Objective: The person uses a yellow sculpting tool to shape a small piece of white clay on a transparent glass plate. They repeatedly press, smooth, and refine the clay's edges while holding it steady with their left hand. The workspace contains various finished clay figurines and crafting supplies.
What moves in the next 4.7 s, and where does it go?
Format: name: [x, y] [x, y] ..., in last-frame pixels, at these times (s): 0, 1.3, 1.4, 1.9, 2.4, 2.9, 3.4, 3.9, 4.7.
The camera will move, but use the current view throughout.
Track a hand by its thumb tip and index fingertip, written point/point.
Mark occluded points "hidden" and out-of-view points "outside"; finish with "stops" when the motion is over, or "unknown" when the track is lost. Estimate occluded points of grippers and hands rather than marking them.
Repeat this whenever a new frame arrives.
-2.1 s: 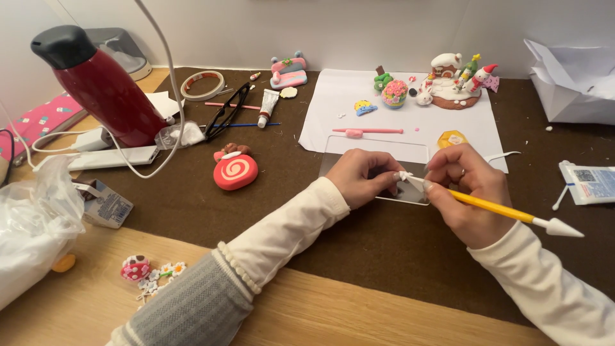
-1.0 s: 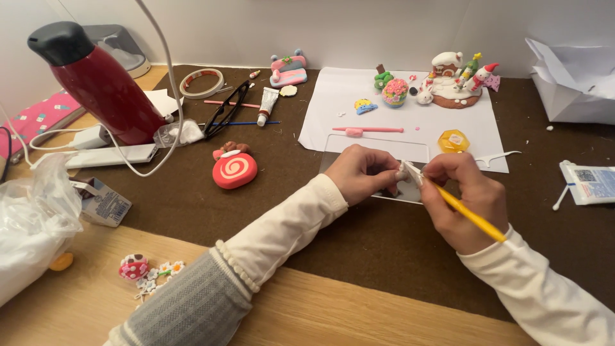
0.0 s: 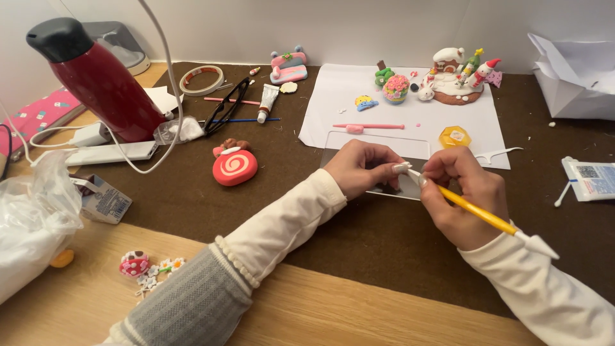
yellow sculpting tool with white tips: [477, 210] [485, 207] [483, 206] [465, 214] [491, 201] [474, 204] [466, 212] [475, 218] [468, 211]
right hand: [426, 181]/[430, 173] [427, 179]/[433, 168] [427, 178]/[434, 168] [428, 178]/[431, 171] [430, 174]/[439, 163] [423, 182]/[424, 171] [420, 182]/[422, 174] [430, 181]/[435, 173] [422, 183]/[422, 174]

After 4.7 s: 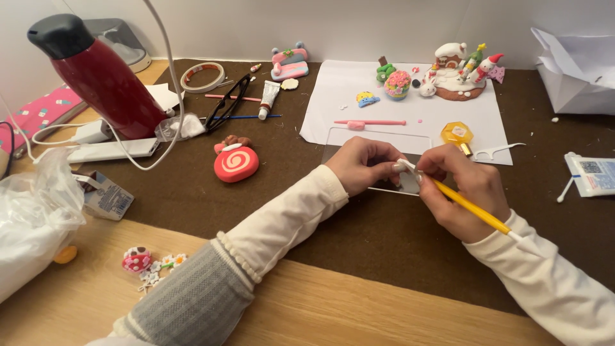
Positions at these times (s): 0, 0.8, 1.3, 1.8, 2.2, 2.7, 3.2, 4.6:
yellow sculpting tool with white tips: [471, 207] [487, 198] [486, 199] [501, 176] [500, 177] [498, 178] [501, 187] [483, 202]
small piece of white clay: [402, 164] [406, 163] [404, 161] [403, 163] [404, 162] [403, 161] [402, 157] [386, 133]
left hand: [404, 166]/[408, 169] [409, 165]/[411, 165] [407, 154]/[405, 166] [405, 156]/[403, 166] [406, 154]/[405, 166] [408, 170]/[405, 169] [401, 152]/[407, 162] [388, 136]/[403, 139]
right hand: [424, 179]/[425, 170] [423, 173]/[424, 162] [420, 173]/[421, 162] [437, 169]/[435, 162] [434, 170]/[434, 161] [432, 164]/[437, 155] [432, 166]/[440, 158] [430, 172]/[436, 167]

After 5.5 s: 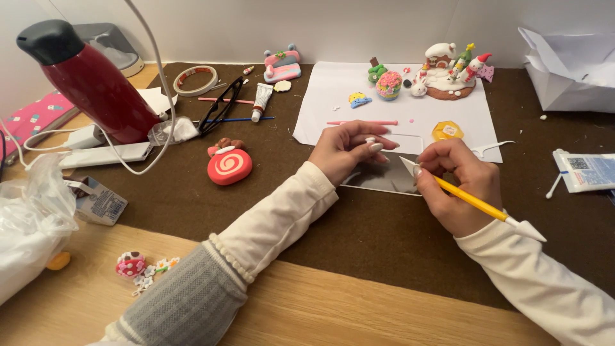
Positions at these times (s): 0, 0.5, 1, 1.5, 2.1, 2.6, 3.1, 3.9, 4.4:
yellow sculpting tool with white tips: [469, 198] [471, 187] [446, 138] [401, 137] [415, 165] [449, 155] [420, 169] [416, 165] [414, 166]
small piece of white clay: [371, 141] [385, 144] [379, 115] [378, 105] [379, 132] [404, 124] [382, 134] [379, 130] [383, 134]
left hand: [381, 145]/[387, 137] [388, 143]/[387, 148] [381, 115]/[374, 121] [373, 106]/[375, 94] [382, 135]/[382, 105] [369, 118]/[371, 117] [387, 133]/[387, 141] [382, 123]/[388, 137] [381, 133]/[379, 142]
right hand: [420, 171]/[425, 164] [428, 162]/[431, 155] [415, 119]/[416, 109] [381, 122]/[371, 94] [377, 144]/[378, 141] [406, 130]/[401, 122] [387, 141]/[384, 138] [389, 136]/[382, 127] [393, 140]/[390, 135]

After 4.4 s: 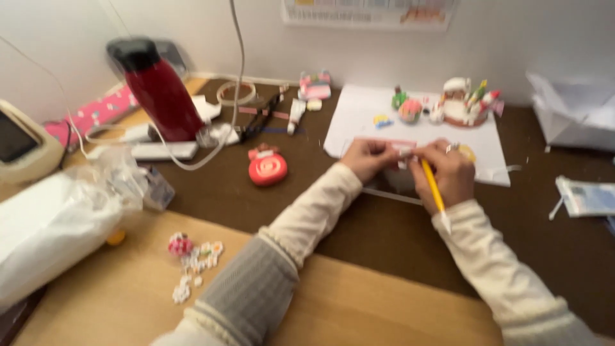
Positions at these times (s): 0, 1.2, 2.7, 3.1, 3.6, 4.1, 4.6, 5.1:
small piece of white clay: [405, 154] [403, 152] [398, 144] [402, 149] [387, 142] [391, 142] [393, 141] [387, 145]
left hand: [402, 153]/[400, 161] [408, 148]/[398, 162] [397, 140]/[398, 144] [400, 149]/[397, 148] [391, 136]/[399, 143] [393, 139]/[394, 145] [395, 135]/[392, 154] [389, 143]/[398, 140]

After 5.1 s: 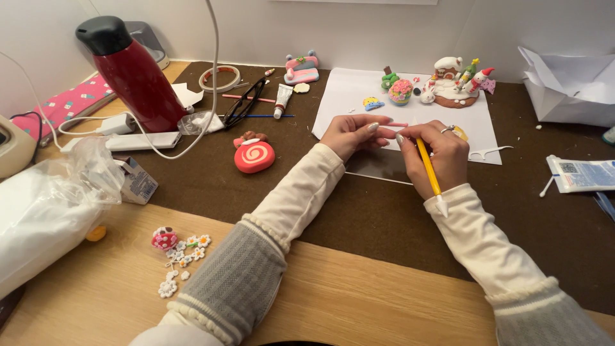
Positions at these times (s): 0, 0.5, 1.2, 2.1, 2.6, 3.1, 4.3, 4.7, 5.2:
yellow sculpting tool with white tips: [428, 165] [443, 166] [460, 149] [435, 157] [443, 159] [453, 158] [438, 159] [434, 159] [474, 151]
small piece of white clay: [378, 128] [388, 129] [393, 140] [384, 140] [388, 139] [388, 138] [385, 140] [387, 140] [390, 140]
left hand: [380, 125]/[389, 122] [389, 127]/[386, 129] [394, 153]/[393, 138] [392, 144]/[394, 130] [395, 144]/[397, 130] [395, 142]/[397, 129] [389, 145]/[390, 129] [392, 150]/[397, 131] [396, 142]/[399, 133]
right hand: [404, 135]/[402, 129] [417, 125]/[408, 128] [410, 140]/[410, 128] [399, 144]/[399, 139] [405, 143]/[402, 141] [411, 142]/[408, 140] [402, 144]/[397, 140] [401, 147]/[397, 143] [423, 139]/[418, 134]

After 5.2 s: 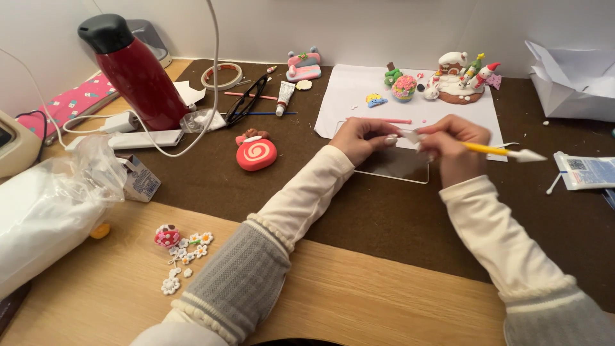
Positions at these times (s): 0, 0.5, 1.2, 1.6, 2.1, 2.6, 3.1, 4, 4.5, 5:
small piece of white clay: [392, 137] [394, 135] [393, 133] [387, 129] [393, 130] [385, 130] [385, 123] [383, 130] [381, 114] [380, 122]
left hand: [398, 138]/[402, 130] [397, 134]/[392, 137] [394, 134]/[396, 134] [389, 131]/[397, 124] [393, 132]/[387, 130] [392, 132]/[397, 121] [391, 119]/[389, 136] [389, 131]/[397, 118] [386, 109]/[379, 136] [386, 118]/[393, 134]

